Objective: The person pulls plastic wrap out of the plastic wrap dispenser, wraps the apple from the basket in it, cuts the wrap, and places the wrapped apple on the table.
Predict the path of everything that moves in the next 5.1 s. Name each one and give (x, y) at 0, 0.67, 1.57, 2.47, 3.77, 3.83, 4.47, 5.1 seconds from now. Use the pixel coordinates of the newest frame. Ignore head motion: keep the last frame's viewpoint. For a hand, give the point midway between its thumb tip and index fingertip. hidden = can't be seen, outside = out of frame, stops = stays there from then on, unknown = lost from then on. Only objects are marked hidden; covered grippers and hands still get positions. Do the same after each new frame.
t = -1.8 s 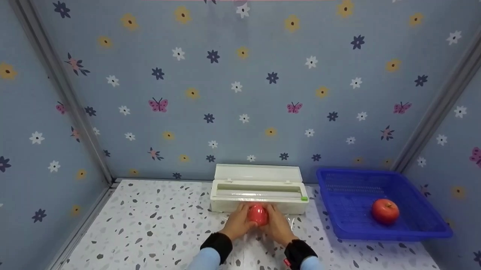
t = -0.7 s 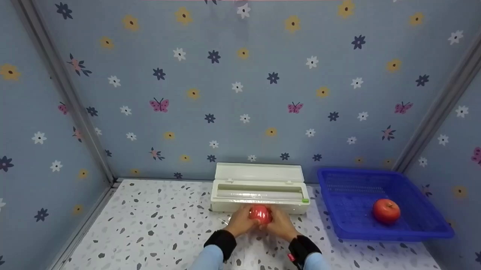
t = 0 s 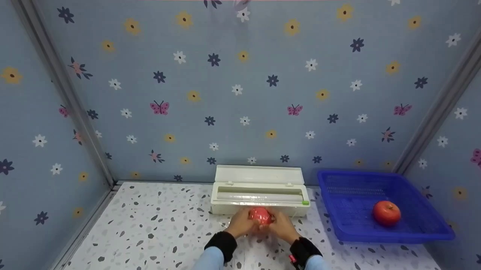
left hand: (253, 212) (254, 213) (253, 209) (255, 209) (255, 208) (258, 209) (282, 230) (293, 203)
right hand: (257, 212) (258, 212) (255, 210) (254, 212) (290, 193) (292, 194) (293, 200) (294, 201)

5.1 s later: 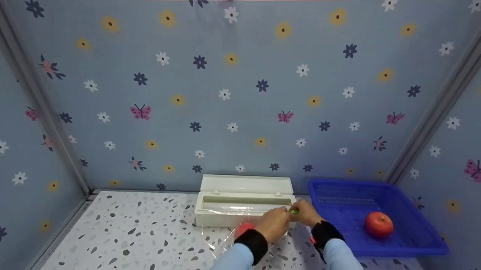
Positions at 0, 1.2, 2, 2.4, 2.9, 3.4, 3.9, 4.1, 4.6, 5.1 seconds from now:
left hand: (283, 216) (288, 210) (276, 209) (276, 208) (276, 209) (275, 209) (269, 210) (260, 210) (253, 209) (244, 210)

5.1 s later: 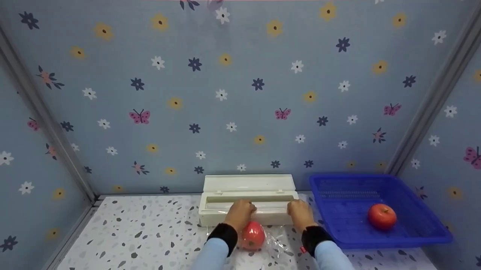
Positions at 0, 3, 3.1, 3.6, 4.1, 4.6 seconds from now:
red apple: (252, 235) (252, 235) (252, 235) (245, 233) (249, 240) outside
sheet of clear plastic wrap: (258, 236) (258, 236) (258, 236) (242, 244) (247, 252) outside
left hand: (247, 208) (201, 209) (214, 212) (249, 231) (252, 235) (260, 266)

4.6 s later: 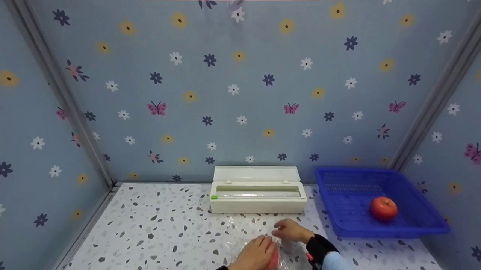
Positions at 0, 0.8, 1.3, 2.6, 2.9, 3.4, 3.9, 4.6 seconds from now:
red apple: (268, 255) outside outside outside outside outside (253, 236) (264, 244)
sheet of clear plastic wrap: (263, 248) (259, 260) (258, 258) (264, 268) (264, 268) (264, 269) (261, 235) (270, 243)
left hand: (267, 247) (267, 265) (266, 263) (263, 263) (264, 263) (263, 262) (249, 233) (259, 239)
right hand: (269, 226) (261, 243) (261, 240) (259, 238) (259, 237) (261, 234) (289, 226) (258, 243)

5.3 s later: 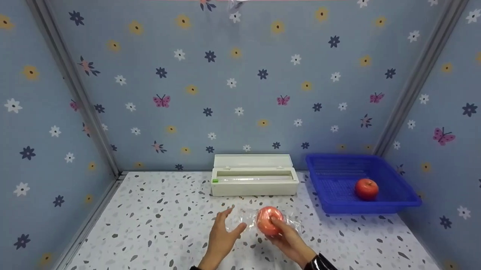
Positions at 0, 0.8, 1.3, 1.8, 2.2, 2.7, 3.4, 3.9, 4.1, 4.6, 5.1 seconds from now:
left hand: (238, 212) (238, 214) (225, 205) (231, 208) (225, 213) (219, 213) (229, 210) (229, 209) (231, 208) (225, 214) (224, 214)

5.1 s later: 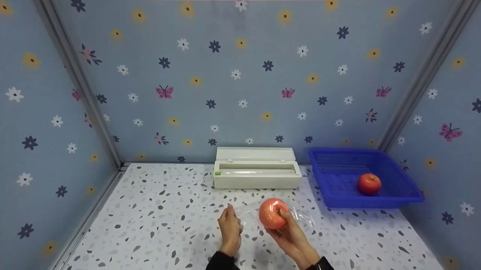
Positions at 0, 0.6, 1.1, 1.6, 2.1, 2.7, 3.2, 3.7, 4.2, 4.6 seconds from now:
red apple: (274, 214) (266, 215) (262, 220) (261, 220) (263, 223) (263, 225) (254, 226) (248, 230) (247, 229) (245, 228)
sheet of clear plastic wrap: (274, 216) (273, 215) (269, 219) (267, 220) (268, 222) (269, 225) (262, 225) (260, 229) (259, 226) (257, 226)
left hand: (227, 207) (247, 208) (254, 204) (258, 208) (248, 210) (252, 209) (248, 210) (242, 214) (239, 213) (235, 213)
right hand: (272, 204) (265, 206) (260, 213) (260, 214) (261, 217) (261, 219) (279, 218) (282, 220) (286, 213) (281, 219)

